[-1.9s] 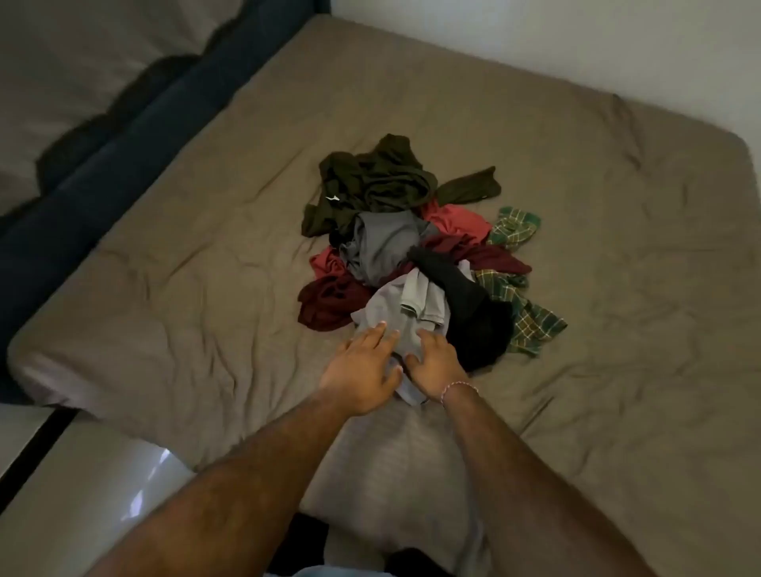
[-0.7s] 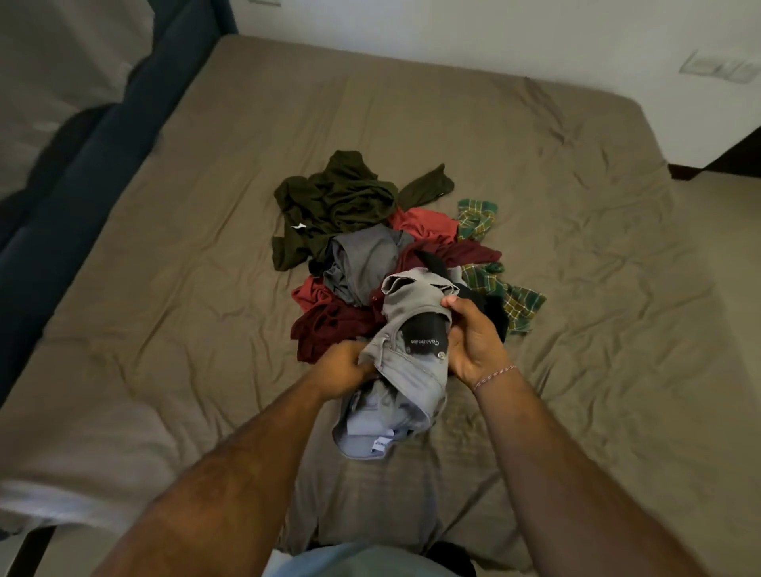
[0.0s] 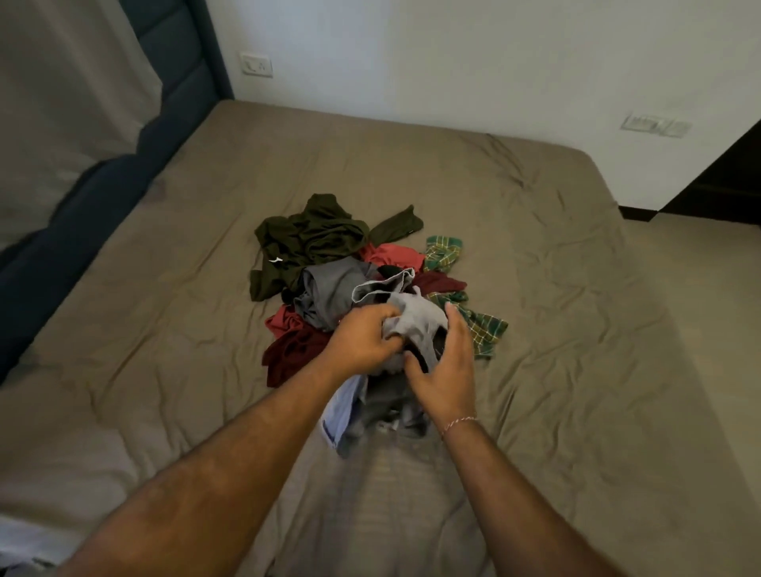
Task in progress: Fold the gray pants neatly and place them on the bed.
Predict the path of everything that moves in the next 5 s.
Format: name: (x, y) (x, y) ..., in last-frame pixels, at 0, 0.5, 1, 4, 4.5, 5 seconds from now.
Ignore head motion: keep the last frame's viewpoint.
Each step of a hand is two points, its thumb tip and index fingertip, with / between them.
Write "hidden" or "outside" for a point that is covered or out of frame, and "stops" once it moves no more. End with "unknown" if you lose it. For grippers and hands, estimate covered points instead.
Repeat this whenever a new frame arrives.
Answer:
light gray pants: (398, 351) (454, 420) (395, 258) hidden outside outside
left hand: (404, 338)/(401, 332) (351, 368)/(350, 363) outside unknown
right hand: (409, 354)/(444, 307) (500, 335)/(491, 328) (620, 191)/(606, 182) unknown

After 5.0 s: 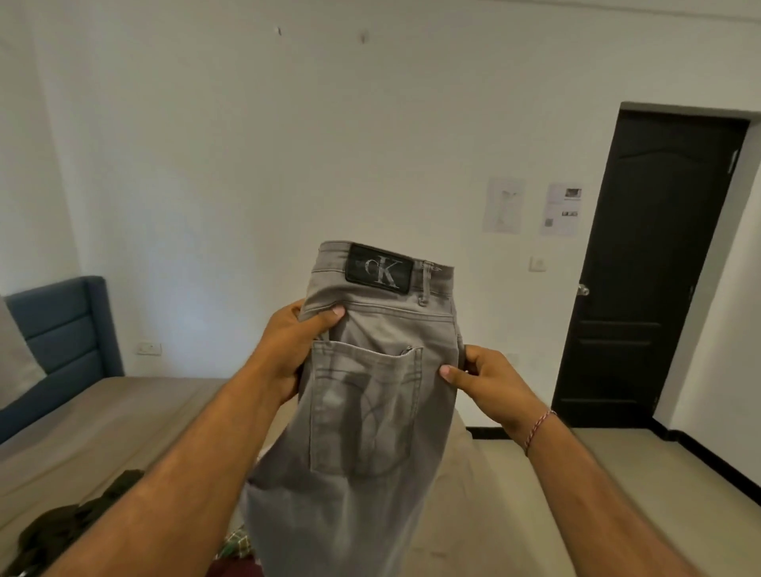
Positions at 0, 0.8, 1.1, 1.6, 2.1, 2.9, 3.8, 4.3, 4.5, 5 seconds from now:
light gray pants: (363, 446) (438, 307) (454, 301) outside outside outside outside outside (636, 576) outside
left hand: (343, 315)/(342, 310) (406, 204)/(415, 193) (415, 268)/(421, 252) outside outside outside outside outside (671, 437)/(686, 427) outside
right hand: (440, 368)/(437, 364) (474, 228)/(489, 224) (491, 272)/(506, 263) outside outside outside outside outside outside outside

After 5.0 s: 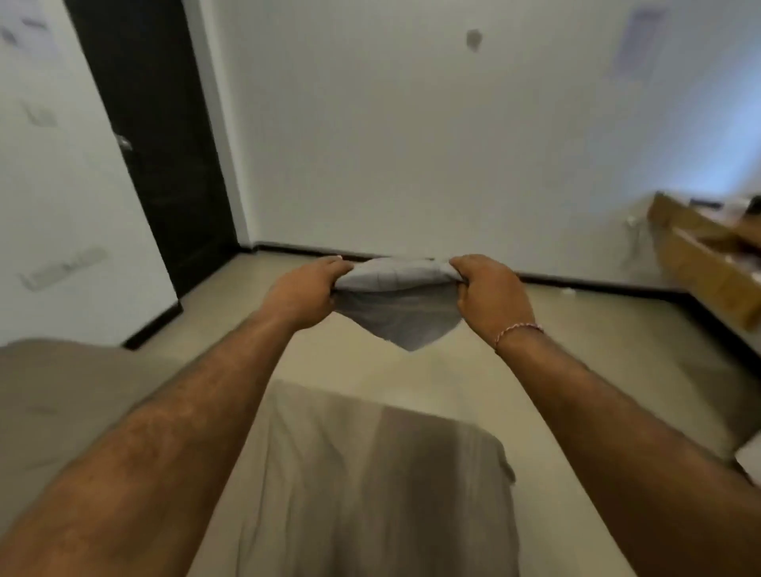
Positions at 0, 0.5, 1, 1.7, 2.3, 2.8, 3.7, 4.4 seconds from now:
light gray pants: (401, 300) outside outside outside outside outside outside outside
left hand: (333, 295)/(353, 270) outside outside outside outside outside outside outside
right hand: (467, 287)/(449, 273) outside outside outside outside outside outside outside

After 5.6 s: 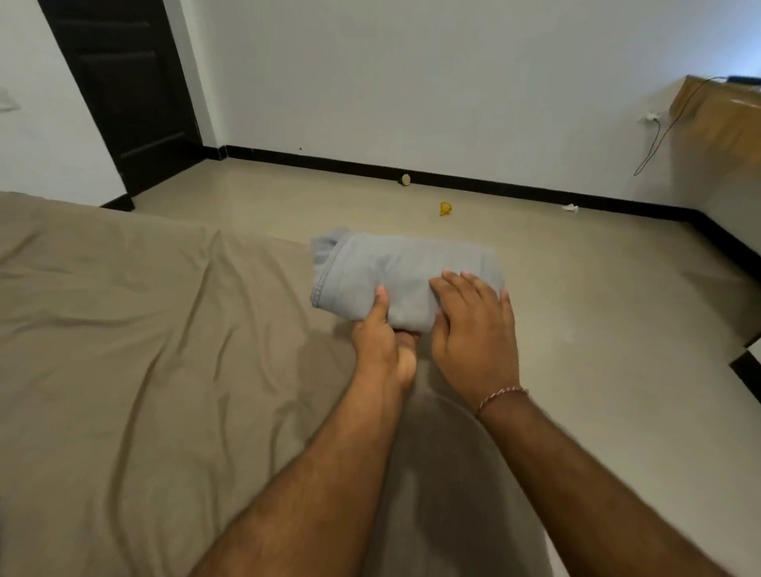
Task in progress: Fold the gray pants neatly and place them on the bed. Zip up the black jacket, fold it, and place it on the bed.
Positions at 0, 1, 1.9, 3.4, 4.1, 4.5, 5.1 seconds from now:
light gray pants: (404, 277) (398, 334) stops
left hand: (389, 284)/(388, 286) (281, 553)/(300, 540) unknown
right hand: (444, 314)/(437, 283) outside/(286, 528) outside outside outside outside outside

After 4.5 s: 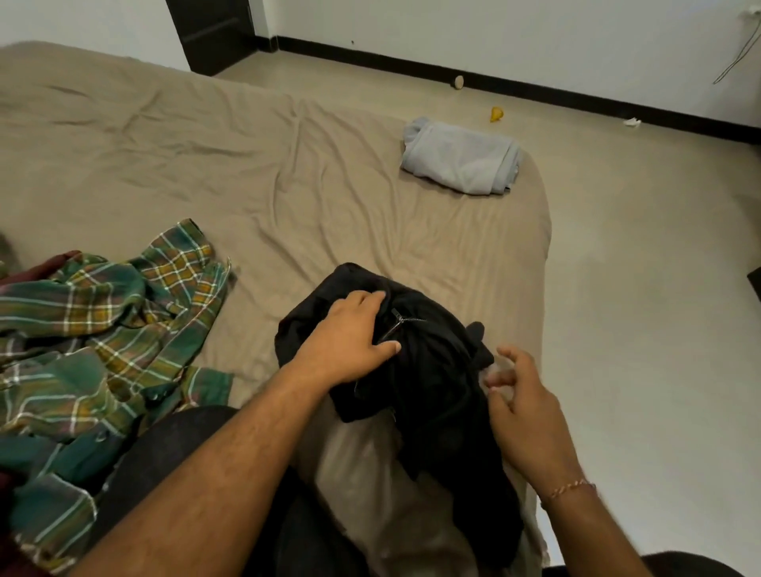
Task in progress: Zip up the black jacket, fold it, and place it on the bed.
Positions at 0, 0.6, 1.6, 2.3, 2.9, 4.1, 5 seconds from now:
black zip jacket: (416, 375) (430, 385) (399, 338) (438, 367) (435, 353) (435, 365) (437, 381)
left hand: (401, 342)/(383, 282) (332, 305)/(341, 294) (377, 337)/(343, 310) (459, 373)/(454, 366) (460, 378)/(465, 375) (459, 417)/(452, 435) (431, 385)/(413, 398)
right hand: (492, 383)/(489, 349) (498, 370)/(485, 368) (454, 244)/(481, 190) (577, 343)/(557, 311) (469, 375)/(464, 353) (488, 374)/(490, 378) (500, 433)/(497, 373)

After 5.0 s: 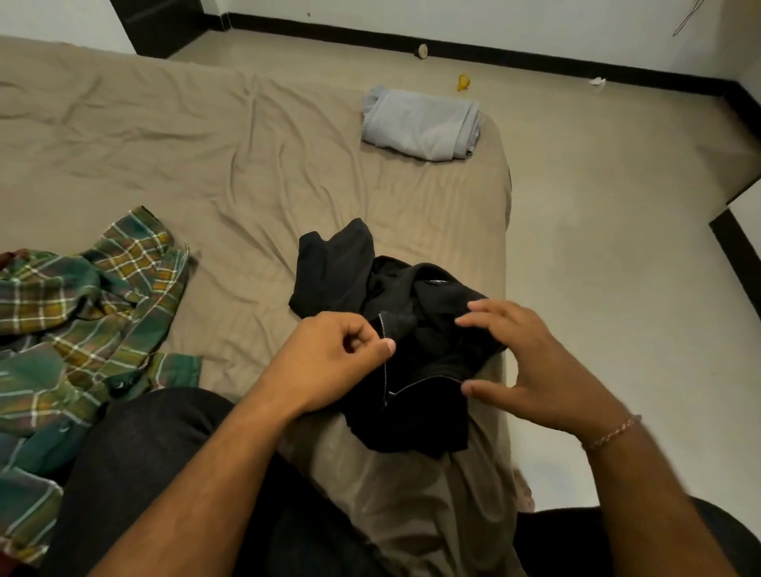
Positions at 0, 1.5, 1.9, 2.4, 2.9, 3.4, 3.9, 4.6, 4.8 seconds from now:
black zip jacket: (398, 339) (396, 334) (398, 333) (397, 332) (401, 331) (405, 338) (369, 343) (371, 357) (353, 359)
left hand: (393, 343)/(376, 357) (401, 342)/(403, 263) (415, 344)/(410, 304) (424, 362)/(404, 375) (439, 378)/(415, 387) (395, 337)/(384, 305) (283, 286)/(280, 255) (347, 290)/(322, 284) (283, 278)/(269, 258)
right hand: (462, 382)/(456, 326) (416, 369)/(417, 322) (418, 347)/(415, 332) (429, 343)/(433, 344) (499, 302)/(497, 300) (461, 312)/(465, 313) (416, 335)/(428, 289) (406, 335)/(413, 294) (435, 307)/(429, 302)

